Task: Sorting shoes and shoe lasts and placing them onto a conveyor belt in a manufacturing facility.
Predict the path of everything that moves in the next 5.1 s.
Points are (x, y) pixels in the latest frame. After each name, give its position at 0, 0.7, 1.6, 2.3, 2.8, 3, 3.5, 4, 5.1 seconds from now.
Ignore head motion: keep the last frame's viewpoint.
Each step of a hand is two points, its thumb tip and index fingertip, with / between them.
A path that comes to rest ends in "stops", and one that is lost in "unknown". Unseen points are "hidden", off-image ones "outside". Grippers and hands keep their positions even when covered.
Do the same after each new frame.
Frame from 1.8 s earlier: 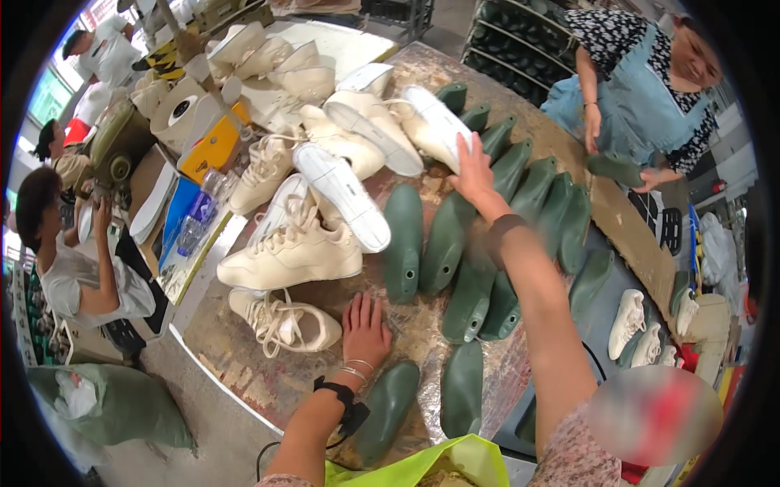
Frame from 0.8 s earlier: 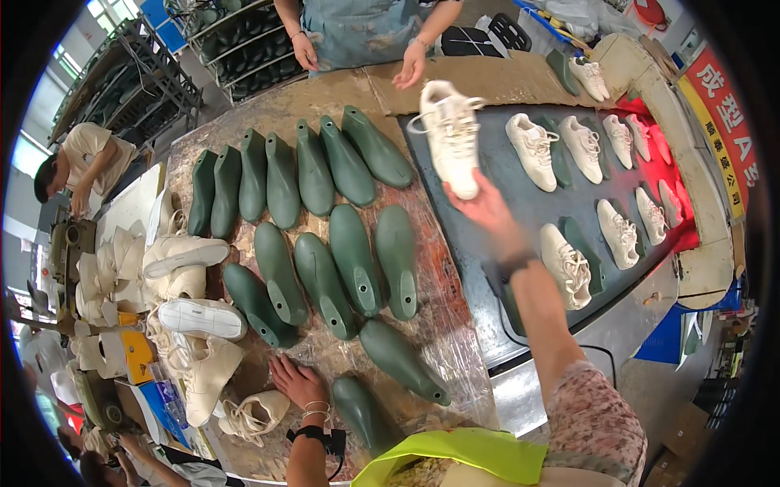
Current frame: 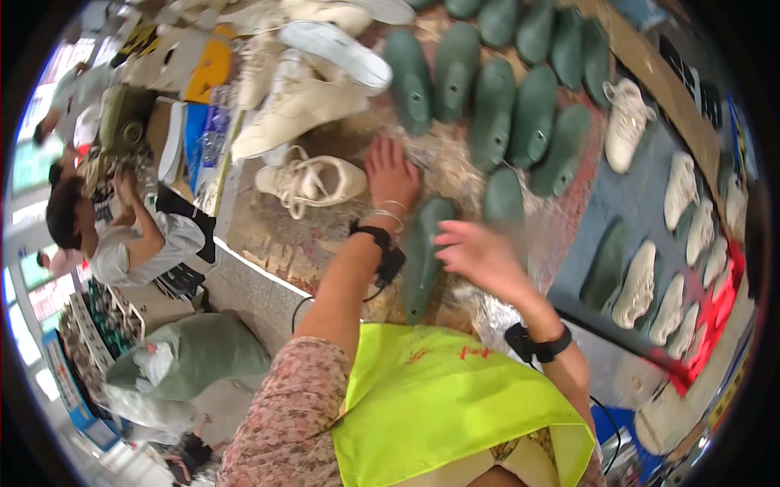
white lace-up sneaker: (625, 124) (625, 124) (625, 124) (625, 124) (625, 124) (625, 124) (643, 138) (651, 137) (658, 152)
white lace-up sneaker: (299, 113) (314, 193) (614, 267) stops
green shoe last: (606, 264) (606, 264) (620, 268) (630, 266) stops
green shoe last: (503, 207) (503, 207) (503, 207) (503, 207) (463, 248) (458, 249) (436, 258) (436, 258) (451, 232)
left hand: (409, 163)/(397, 139) (403, 172)/(396, 149) (393, 166)/(385, 142) (403, 166)/(395, 142) (402, 169)/(394, 144) (397, 167)/(388, 144) (385, 169)/(375, 145) (381, 168)/(375, 144) (436, 147)/(430, 124)
right hand: (450, 251)/(446, 223) (418, 214)/(407, 183) (607, 295)/(619, 295) (512, 257)/(537, 226) (448, 290)/(481, 259) (459, 285)/(481, 257) (619, 164)/(645, 162) (613, 168)/(628, 162) (415, 275)/(437, 261)

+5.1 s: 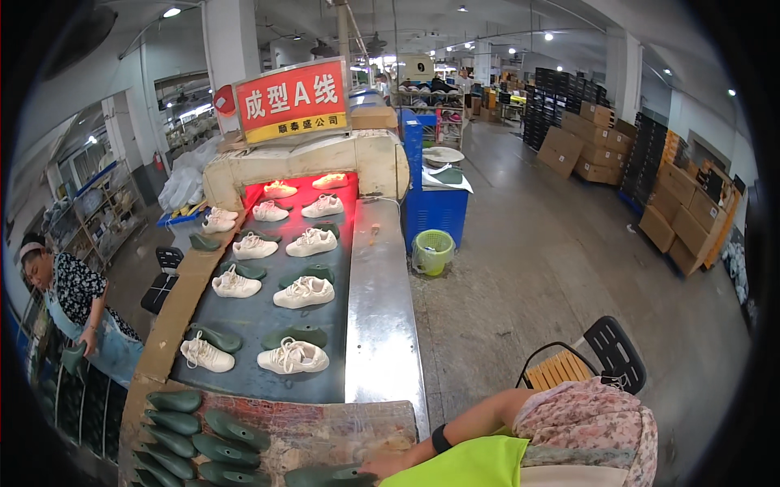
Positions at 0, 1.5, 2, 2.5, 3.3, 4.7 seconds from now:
white lace-up sneaker: hidden outside (266, 466) (361, 429) (354, 434) (319, 392)
green shoe last: hidden hidden (166, 389) (166, 389) (227, 386) (296, 365)
right hand: outside/(362, 476) outside/(273, 466) (231, 459)/(212, 425) (404, 419)/(380, 409) (269, 392)/(261, 374) (349, 375)/(332, 360)

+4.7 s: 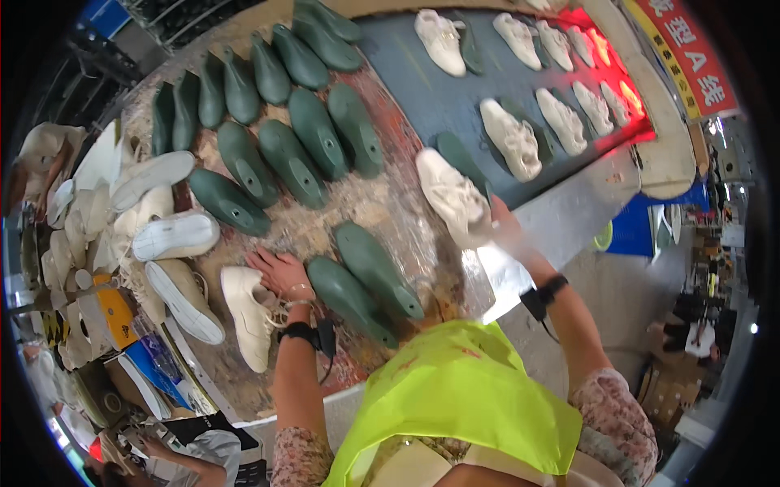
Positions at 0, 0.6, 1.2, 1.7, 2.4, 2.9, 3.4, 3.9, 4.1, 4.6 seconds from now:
white lace-up sneaker: (452, 197) (480, 193) stops
green shoe last: (328, 17) (328, 12) (422, 63) (432, 60) (432, 60) (432, 60) (426, 53) (435, 67) stops
white lace-up sneaker: (152, 179) (152, 179) (152, 179) (156, 176) (409, 26) (400, 72) (402, 76) (403, 48) (417, 43) (425, 55)
left hand: (285, 251)/(264, 243) (290, 270)/(267, 259) (296, 259)/(272, 250) (305, 254)/(279, 246) (286, 266)/(264, 256) (278, 271)/(257, 262) (279, 274)/(258, 265) (281, 267)/(259, 258) (284, 266)/(264, 259) (296, 248)/(290, 242)
right hand: (490, 225)/(497, 197) (339, 25)/(354, 9) (426, 66)/(435, 53) (184, 164)/(175, 139) (437, 66)/(432, 40) (419, 92)/(420, 71) (429, 65)/(442, 50) (405, 70)/(398, 50) (416, 90)/(409, 73) (414, 321)/(402, 294)

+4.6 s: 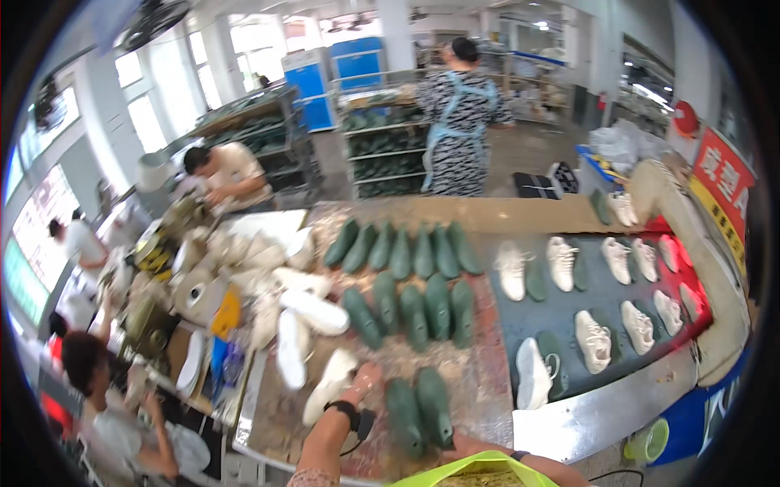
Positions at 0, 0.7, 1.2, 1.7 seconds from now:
green shoe last: (434, 405) (431, 398) (443, 396) (450, 388)
left hand: (380, 376)/(377, 372) (391, 439)/(385, 422) (372, 421)/(352, 385) (364, 424)/(354, 390)
right hand: (440, 453)/(440, 435) (442, 413)/(455, 390) (455, 408)/(466, 388) (464, 400)/(479, 382)

